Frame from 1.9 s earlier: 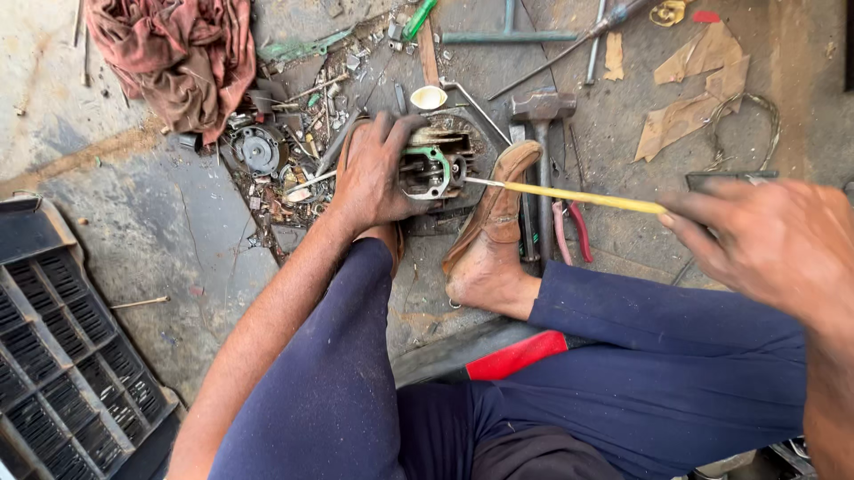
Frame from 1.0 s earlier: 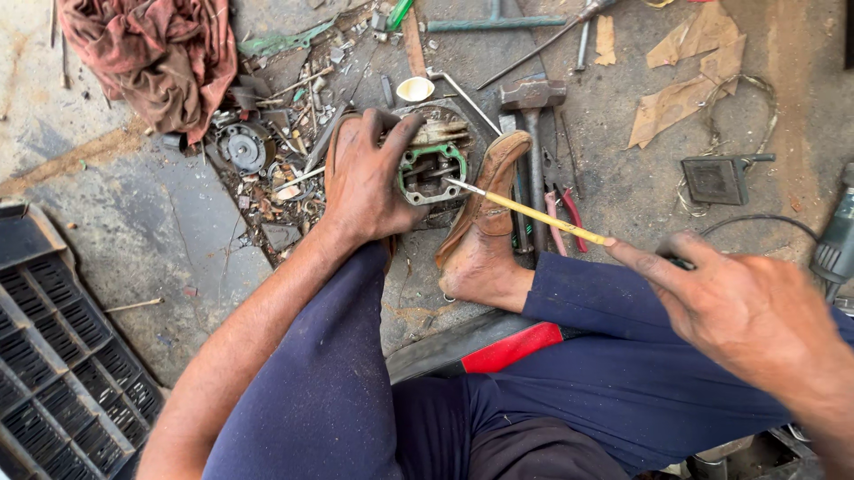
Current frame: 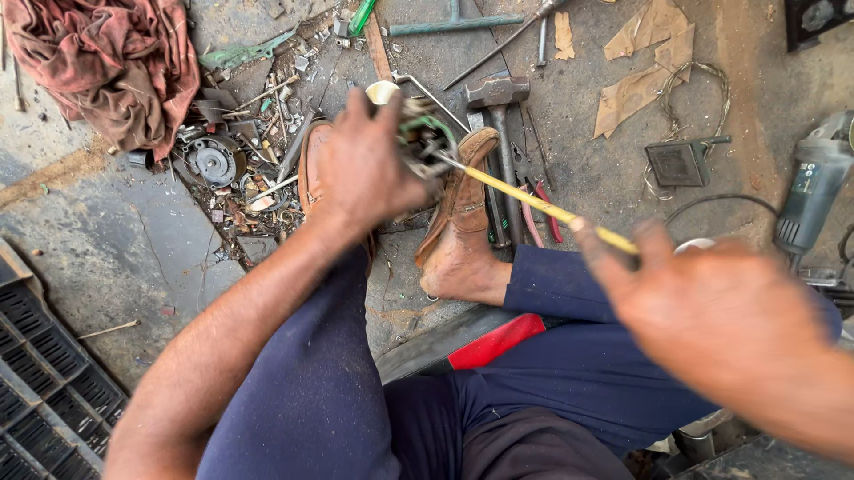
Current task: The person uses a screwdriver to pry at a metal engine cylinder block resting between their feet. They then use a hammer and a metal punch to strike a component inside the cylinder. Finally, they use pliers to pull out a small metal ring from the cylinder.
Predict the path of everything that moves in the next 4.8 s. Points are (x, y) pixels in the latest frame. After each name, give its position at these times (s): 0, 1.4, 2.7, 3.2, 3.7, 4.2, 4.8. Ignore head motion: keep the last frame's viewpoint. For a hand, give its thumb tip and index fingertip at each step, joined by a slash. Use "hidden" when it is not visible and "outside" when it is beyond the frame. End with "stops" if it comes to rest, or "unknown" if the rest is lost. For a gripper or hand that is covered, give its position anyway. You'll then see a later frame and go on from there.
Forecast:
metal engine cylinder head with green gasket: (422, 141) (393, 152) (395, 130) (410, 159) (410, 159) (411, 163) (398, 150)
long yellow screwdriver with green handle: (554, 211) (532, 226) (508, 222) (490, 278) (487, 290) (477, 284) (491, 284)
left hand: (426, 180)/(395, 91) (391, 193)/(359, 97) (399, 166)/(354, 113) (414, 202)/(366, 146) (411, 202)/(367, 146) (411, 209)/(368, 140) (396, 194)/(352, 128)
right hand: (660, 276)/(600, 229) (603, 284)/(584, 233) (580, 285)/(556, 236) (531, 340)/(521, 303) (534, 358)/(519, 320) (512, 342)/(501, 305) (532, 345)/(524, 317)

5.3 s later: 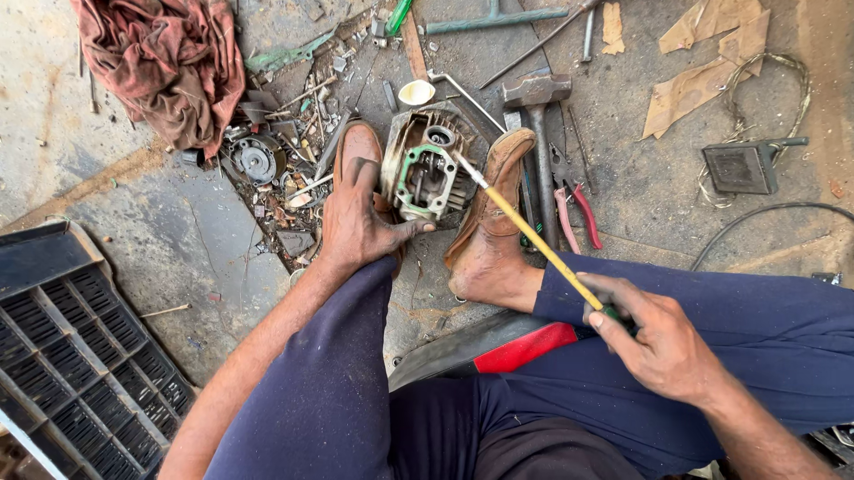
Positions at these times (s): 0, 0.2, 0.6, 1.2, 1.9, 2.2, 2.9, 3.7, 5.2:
metal engine cylinder head with green gasket: (430, 167) (431, 170) (442, 175) (438, 174) (447, 177) (443, 173) (422, 175) (419, 176) (430, 177)
long yellow screwdriver with green handle: (540, 245) (525, 271) (519, 292) (526, 279) (539, 272) (539, 261) (530, 259) (544, 237) (536, 235)
left hand: (431, 230)/(383, 178) (432, 237)/(389, 185) (435, 239)/(405, 191) (442, 240)/(410, 180) (451, 216)/(438, 135) (447, 216)/(428, 133) (421, 210)/(400, 140) (407, 200)/(393, 147) (422, 193)/(418, 147)
right hand: (591, 318)/(581, 273) (580, 343)/(558, 293) (565, 373)/(544, 315) (572, 366)/(557, 307) (580, 340)/(567, 293) (590, 325)/(568, 281) (589, 315)/(566, 273) (599, 317)/(585, 264) (586, 310)/(574, 261)

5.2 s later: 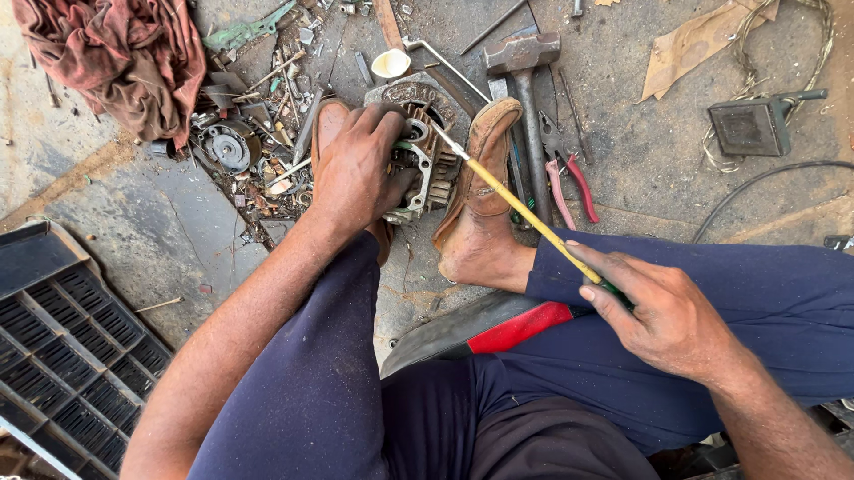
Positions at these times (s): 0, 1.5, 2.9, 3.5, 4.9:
metal engine cylinder head with green gasket: (416, 160) (414, 163) (404, 160) (414, 146) (439, 152)
long yellow screwdriver with green handle: (530, 217) (531, 227) (515, 247) (563, 142) (563, 120)
left hand: (409, 177)/(402, 128) (394, 160)/(412, 124) (396, 228)/(376, 157) (403, 165)/(392, 132) (440, 214)/(404, 112)
right hand: (583, 295)/(571, 243) (584, 304)/(571, 252) (562, 320)/(550, 273) (601, 229)/(603, 177) (591, 197)/(595, 155)

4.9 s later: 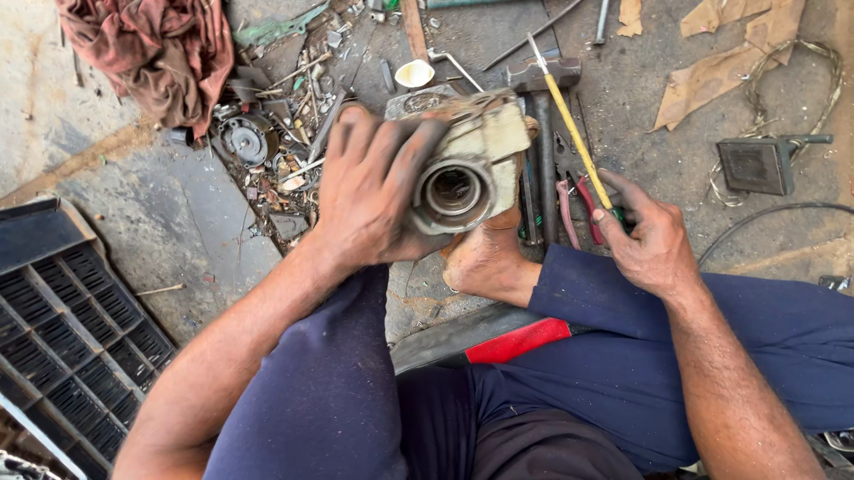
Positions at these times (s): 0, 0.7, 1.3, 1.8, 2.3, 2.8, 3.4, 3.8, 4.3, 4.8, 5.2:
metal engine cylinder head with green gasket: (460, 163) (434, 165) (448, 155) (407, 127) (394, 127) (395, 124) (396, 122) (396, 127) (405, 130) stops
long yellow screwdriver with green handle: (576, 139) (576, 146) (570, 141) (563, 140) (523, 202) (510, 221) (491, 217) (496, 212) (504, 221) (533, 189) (527, 172)
left hand: (455, 223)/(432, 123) (418, 215)/(421, 132) (435, 214)/(430, 114) (397, 141)/(372, 85) (375, 120)/(365, 83) (398, 144)/(364, 99) (394, 138)/(365, 103) (392, 140)/(363, 103) (401, 145)/(371, 110) (429, 186)/(380, 129) (420, 173)/(397, 140)
right hand: (599, 215)/(605, 174) (596, 217)/(603, 172) (590, 209)/(597, 168) (590, 217)/(591, 172) (574, 273)/(563, 224) (567, 285)/(553, 246) (537, 268)/(520, 239) (548, 262)/(535, 233) (551, 270)/(542, 236) (598, 254)/(587, 218) (570, 229)/(565, 191)

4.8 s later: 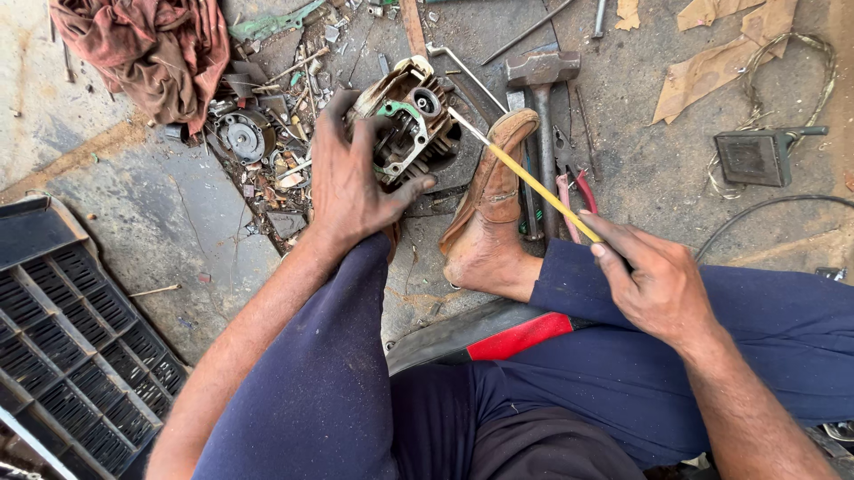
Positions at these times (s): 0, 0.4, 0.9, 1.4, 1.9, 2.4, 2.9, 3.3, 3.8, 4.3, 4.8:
long yellow screwdriver with green handle: (534, 183) (525, 166) (537, 147) (601, 98) (595, 96) (608, 93) stops
left hand: (429, 179)/(380, 119) (419, 165)/(398, 131) (419, 169)/(394, 128) (419, 178)/(365, 87) (419, 183)/(385, 91) (421, 201)/(371, 86) (356, 166)/(349, 124) (356, 169)/(347, 129) (358, 160)/(346, 125) (358, 168)/(350, 128) (362, 169)/(353, 132)
right hand: (598, 249)/(588, 213) (570, 223)/(566, 185) (585, 213)/(584, 184) (614, 191)/(622, 140) (606, 195)/(609, 156) (594, 196)/(601, 160) (588, 196)/(596, 168) (596, 191)/(603, 174) (535, 204)/(554, 179) (540, 191)/(549, 156) (550, 162)/(553, 145)

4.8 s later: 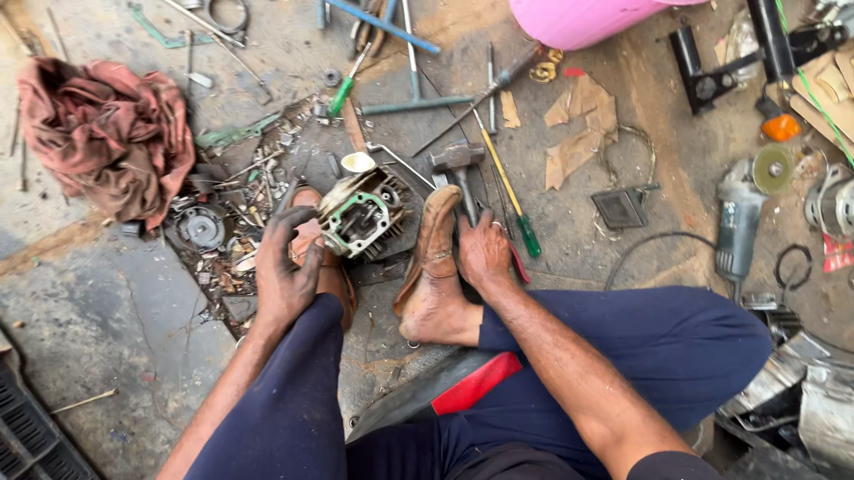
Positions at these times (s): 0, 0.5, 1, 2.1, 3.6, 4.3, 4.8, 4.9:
metal-handled hammer: (466, 191) (468, 193) (485, 198) (464, 271) (493, 320) (843, 349) (572, 298) (510, 273)
steel punch bar: (451, 213) (452, 223) (433, 197) (234, 347) (141, 387) (224, 386) (244, 389) (243, 397)
left hand: (316, 244)/(309, 214) (338, 243)/(338, 223) (387, 263)/(404, 239) (345, 280)/(368, 258) (426, 214)/(394, 222) (431, 197)/(418, 196) (433, 194)/(420, 188) (432, 195)/(421, 189)
right hand: (469, 236)/(469, 223) (482, 244)/(495, 202) (489, 225)/(496, 217) (478, 281)/(467, 287) (514, 325)/(510, 282) (524, 240)/(513, 180) (599, 280)/(570, 248) (552, 252)/(560, 246)

